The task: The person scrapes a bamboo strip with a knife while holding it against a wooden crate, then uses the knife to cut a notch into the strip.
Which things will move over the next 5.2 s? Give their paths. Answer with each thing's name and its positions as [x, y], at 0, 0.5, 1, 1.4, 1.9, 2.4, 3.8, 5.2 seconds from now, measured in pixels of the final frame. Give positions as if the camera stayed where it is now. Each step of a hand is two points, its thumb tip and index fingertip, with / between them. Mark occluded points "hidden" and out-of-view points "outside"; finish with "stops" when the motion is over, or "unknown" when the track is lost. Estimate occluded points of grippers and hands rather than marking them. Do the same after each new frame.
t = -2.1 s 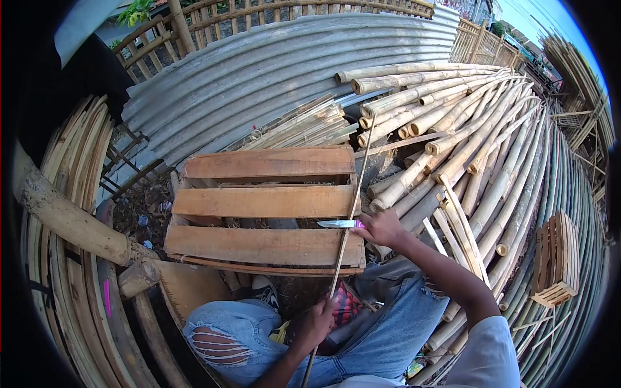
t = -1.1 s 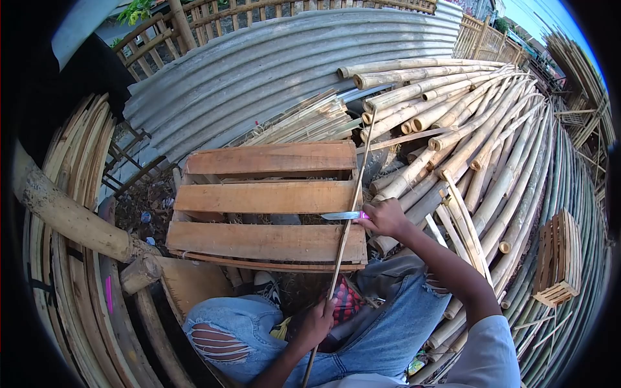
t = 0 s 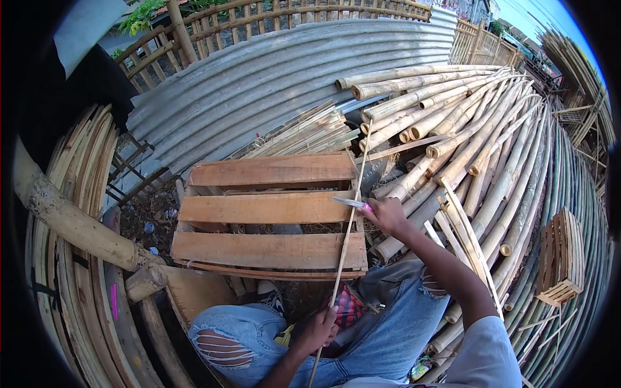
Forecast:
pink-handled knife: [361, 206] [371, 191] [381, 187] [374, 192] [378, 196] [352, 227] [366, 208] [381, 187]
right hand: [362, 204]/[374, 207] [371, 196]/[385, 198] [378, 189]/[392, 193] [372, 196]/[385, 199] [377, 198]/[391, 204] [350, 232]/[363, 229] [365, 211]/[379, 215] [378, 188]/[394, 199]

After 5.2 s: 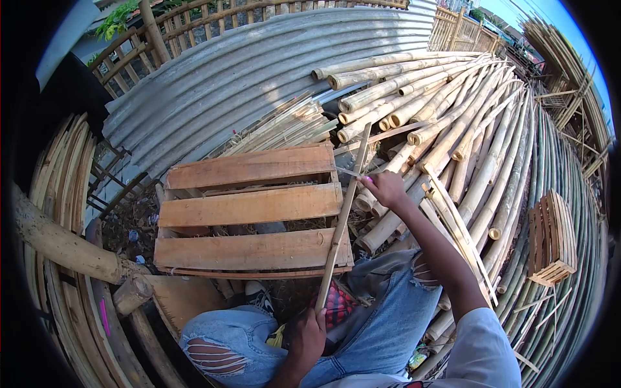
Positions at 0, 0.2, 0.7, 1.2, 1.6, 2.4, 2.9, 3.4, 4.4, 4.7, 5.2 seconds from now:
thin bamboo strip: [333, 254] [333, 243] [333, 239] [332, 242] [334, 239] [326, 256] stops
pink-handled knife: [362, 178] [353, 186] [346, 196] [339, 216] [354, 176] [364, 178] [364, 174] [346, 200] [370, 174] [355, 187] [338, 244]
left hand: [322, 312]/[317, 317] [322, 310]/[319, 313] [322, 311]/[322, 313] [322, 311]/[321, 313] [320, 313]/[320, 316] [316, 311]/[316, 317] [315, 310]/[316, 312] [315, 310]/[319, 327] [315, 319]/[317, 337] [315, 313]/[318, 327] [320, 309]/[317, 316]
right hand: [359, 179]/[376, 190] [352, 188]/[367, 201] [347, 201]/[367, 209] [339, 221]/[356, 220] [353, 179]/[370, 184] [362, 180]/[378, 189] [361, 177]/[376, 187] [349, 200]/[363, 206] [367, 177]/[381, 182] [352, 191]/[367, 199] [337, 251]/[353, 242]

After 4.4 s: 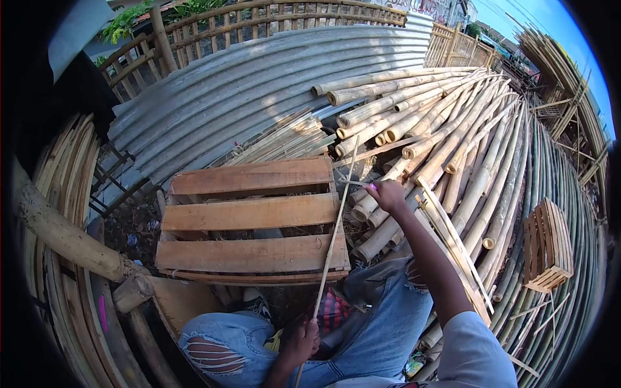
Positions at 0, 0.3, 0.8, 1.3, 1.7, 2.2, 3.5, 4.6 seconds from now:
pink-handled knife: [366, 185] [351, 197] [336, 249] [341, 234] [337, 242] [356, 201] [352, 202] [344, 226]
left hand: [313, 320]/[315, 339] [313, 315]/[315, 330] [318, 311]/[315, 318] [316, 308]/[318, 318] [316, 310]/[318, 323] [315, 318]/[318, 321] [306, 330]/[308, 332] [310, 329]/[314, 344]
right hand: [362, 187]/[376, 193] [349, 200]/[363, 208] [335, 256]/[349, 249] [340, 239]/[354, 239] [335, 247]/[345, 242] [354, 204]/[367, 210] [350, 206]/[365, 214] [345, 228]/[361, 230]

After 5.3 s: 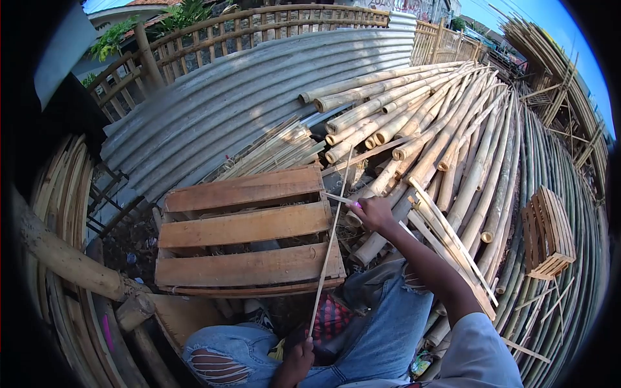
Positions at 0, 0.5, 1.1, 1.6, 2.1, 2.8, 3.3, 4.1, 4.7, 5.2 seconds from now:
thin bamboo strip: [324, 268] [323, 272] [322, 263] [323, 265] [333, 263] [324, 280] [317, 276] [324, 275] [322, 274] [322, 280]
pink-handled knife: [351, 202] [351, 203] [345, 207] [346, 208] [351, 202] [346, 216] [334, 231] [372, 185] [343, 214] [379, 180]
left hand: [309, 353]/[309, 339] [310, 346]/[311, 354] [294, 338]/[303, 345] [302, 332]/[308, 340] [340, 302]/[318, 280] [325, 301]/[324, 311] [318, 312]/[311, 318] [319, 321]/[314, 325] [316, 321]/[315, 326] [316, 326]/[312, 329]
right hand: [347, 209]/[362, 213] [352, 201]/[367, 207] [346, 208]/[360, 212] [346, 211]/[356, 216] [350, 206]/[362, 213] [346, 223]/[354, 224] [340, 227]/[349, 228] [367, 189]/[378, 198] [341, 223]/[356, 223] [371, 191]/[385, 198]

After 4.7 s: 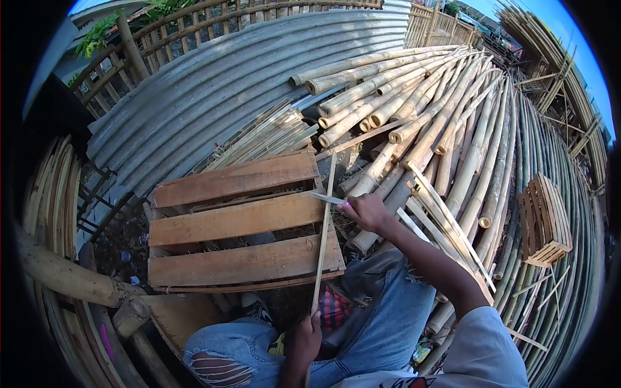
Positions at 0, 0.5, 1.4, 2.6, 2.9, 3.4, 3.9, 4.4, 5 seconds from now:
pink-handled knife: [341, 202] [377, 165] [347, 193] [346, 171] [339, 190] [339, 234] [335, 218] [326, 220] [332, 219]
right hand: [339, 212]/[354, 211] [369, 177]/[384, 184] [345, 198]/[361, 201] [340, 184]/[357, 193] [340, 194]/[356, 198] [344, 228]/[362, 228] [340, 214]/[356, 216] [329, 223]/[344, 226] [334, 220]/[352, 218]

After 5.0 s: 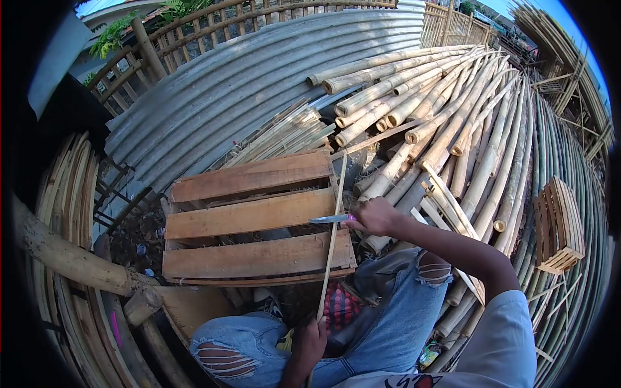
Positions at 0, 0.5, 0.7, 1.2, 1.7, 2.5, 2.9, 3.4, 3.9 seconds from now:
pink-handled knife: [345, 217] [349, 182] [355, 170] [356, 166] [353, 164] [359, 169] [371, 158] [354, 219] [360, 173]
right hand: [348, 218]/[366, 216] [346, 193]/[364, 199] [346, 186]/[365, 195] [346, 172]/[364, 183] [345, 172]/[364, 182] [352, 180]/[367, 190] [368, 157]/[381, 171] [354, 224]/[369, 221] [358, 172]/[377, 180]

